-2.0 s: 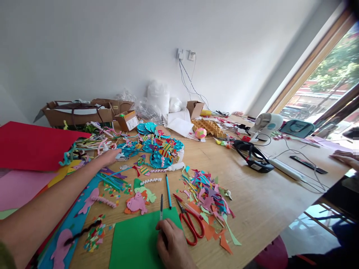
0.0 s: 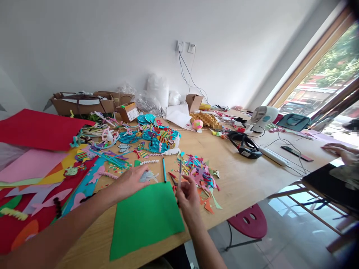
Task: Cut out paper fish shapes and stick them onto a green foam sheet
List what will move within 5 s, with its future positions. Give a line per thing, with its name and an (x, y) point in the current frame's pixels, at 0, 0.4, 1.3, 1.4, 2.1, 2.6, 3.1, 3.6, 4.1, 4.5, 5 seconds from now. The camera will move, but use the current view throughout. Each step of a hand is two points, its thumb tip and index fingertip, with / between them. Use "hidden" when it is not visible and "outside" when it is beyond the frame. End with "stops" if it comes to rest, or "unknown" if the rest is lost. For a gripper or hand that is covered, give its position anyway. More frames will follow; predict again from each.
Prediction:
clear pen with black tip: (180, 174) (190, 182) (172, 191) (169, 190) (167, 184) (168, 184) (164, 183) (163, 186) (146, 195) (144, 198) (142, 206)
slender white paper fish: (148, 177) (157, 200) (155, 201) (154, 201) (157, 199) (162, 196) stops
left hand: (148, 183)/(148, 174) (155, 206)/(156, 200) (152, 205)/(157, 196) (152, 205)/(157, 195) (150, 197)/(154, 194) (142, 199)/(146, 191) (139, 208)/(147, 199) (138, 210)/(146, 202) (140, 204)/(135, 217) (105, 224)/(110, 229) unknown
right hand: (177, 187)/(179, 179) (194, 192)/(194, 199) (172, 201)/(172, 200) (168, 200)/(167, 197) (169, 195)/(166, 194) (171, 194)/(171, 198) (170, 194)/(168, 194) (166, 192)/(167, 199) (149, 202)/(149, 209) (148, 208)/(147, 214) (146, 216)/(147, 221)

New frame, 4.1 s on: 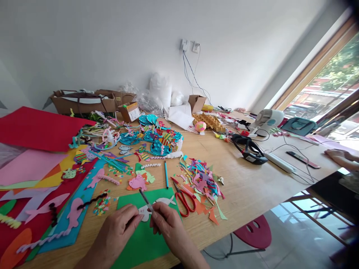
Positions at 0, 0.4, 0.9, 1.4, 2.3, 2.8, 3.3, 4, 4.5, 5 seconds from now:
clear pen with black tip: (148, 203) (145, 207) (143, 214) (156, 199) (177, 213) (163, 201) (163, 199) (152, 201) (181, 196) (185, 192)
slender white paper fish: (164, 202) (164, 202) (164, 202) (164, 202) (164, 202) (161, 204) (163, 203) (146, 217) (143, 226) (145, 227)
left hand: (141, 214)/(136, 227) (104, 234)/(109, 240) unknown
right hand: (151, 212)/(151, 219) (149, 218)/(149, 224) (148, 226)/(148, 231) (158, 211)/(158, 215) (180, 219)/(177, 222) (170, 211)/(164, 200) (170, 209)/(169, 206) (155, 209)/(155, 213) (189, 207)/(186, 206) (193, 198)/(189, 198)

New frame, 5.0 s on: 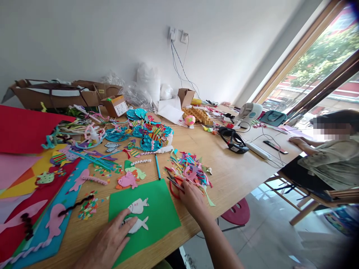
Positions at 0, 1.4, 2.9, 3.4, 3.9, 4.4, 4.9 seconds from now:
clear pen with black tip: (176, 185) (149, 190) (147, 165) (166, 202) (146, 207) (141, 209) (139, 215)
round white paper fish with fins: (138, 206) (150, 197) (151, 193) stops
left hand: (118, 234)/(140, 219) (119, 251)/(133, 231) (122, 261)/(137, 225) (126, 242)/(136, 218) (114, 251)/(131, 234) (115, 252)/(131, 237) (109, 263)/(127, 245)
right hand: (183, 190)/(180, 190) (156, 192)/(151, 189) (153, 170)/(149, 173) (158, 189)/(153, 183) (146, 223)/(141, 219) (146, 219)/(138, 221) (147, 225)/(135, 226)

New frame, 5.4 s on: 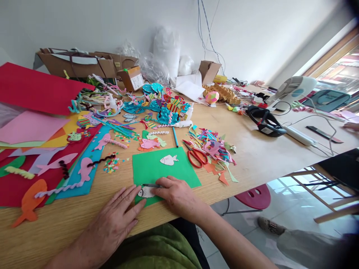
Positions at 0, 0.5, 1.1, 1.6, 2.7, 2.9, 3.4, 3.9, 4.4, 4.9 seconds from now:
clear pen with black tip: (153, 185) (153, 186) (168, 172) (170, 195) (165, 198) (165, 196) (166, 194) (176, 196) (177, 197) (184, 196)
left hand: (132, 210)/(146, 201) (133, 210)/(148, 200) (133, 211)/(149, 198) (133, 210)/(149, 197) (128, 199)/(144, 197) (128, 196)/(144, 198) (142, 193)/(144, 200) (146, 192)/(148, 197) (147, 194)/(147, 199) (144, 190)/(148, 198)
right hand: (158, 195)/(151, 194) (161, 194)/(152, 195) (164, 189)/(153, 182) (158, 191)/(156, 187) (157, 197)/(153, 195) (158, 196)/(153, 195) (158, 192)/(153, 194) (163, 192)/(162, 193) (154, 204)/(152, 209) (163, 191)/(158, 190)

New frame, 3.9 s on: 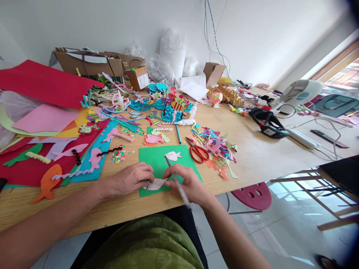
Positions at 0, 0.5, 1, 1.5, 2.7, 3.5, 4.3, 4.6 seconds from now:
clear pen with black tip: (179, 185) (179, 184) (186, 186) (180, 187) (189, 186) (174, 184) stops
right hand: (166, 180)/(165, 181) (159, 190)/(156, 194) (166, 180)/(161, 179) (162, 182)/(159, 180) (167, 187)/(164, 189) (159, 192)/(157, 193) (156, 191)/(154, 194) (155, 191)/(153, 194)

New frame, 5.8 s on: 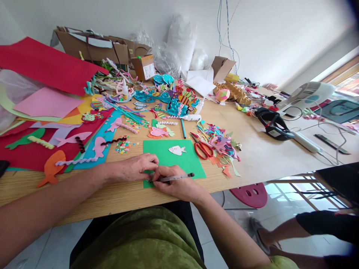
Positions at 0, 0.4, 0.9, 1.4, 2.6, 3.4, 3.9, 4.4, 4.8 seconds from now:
clear pen with black tip: (173, 178) (173, 179) (172, 181) (170, 181) (171, 180) (191, 186) (184, 189) stops
left hand: (154, 178)/(152, 181) (152, 175)/(149, 181) (151, 174)/(149, 180) (150, 174)/(151, 179) (150, 173)/(149, 179) (149, 172)/(156, 180) (151, 172)/(157, 180) (156, 174)/(157, 181) (155, 173)/(158, 182)
right hand: (156, 183)/(155, 186) (154, 182)/(152, 184) (151, 182)/(150, 185) (150, 181)/(149, 184) (150, 180)/(150, 184) (168, 174)/(166, 174) (165, 175)/(159, 175) stops

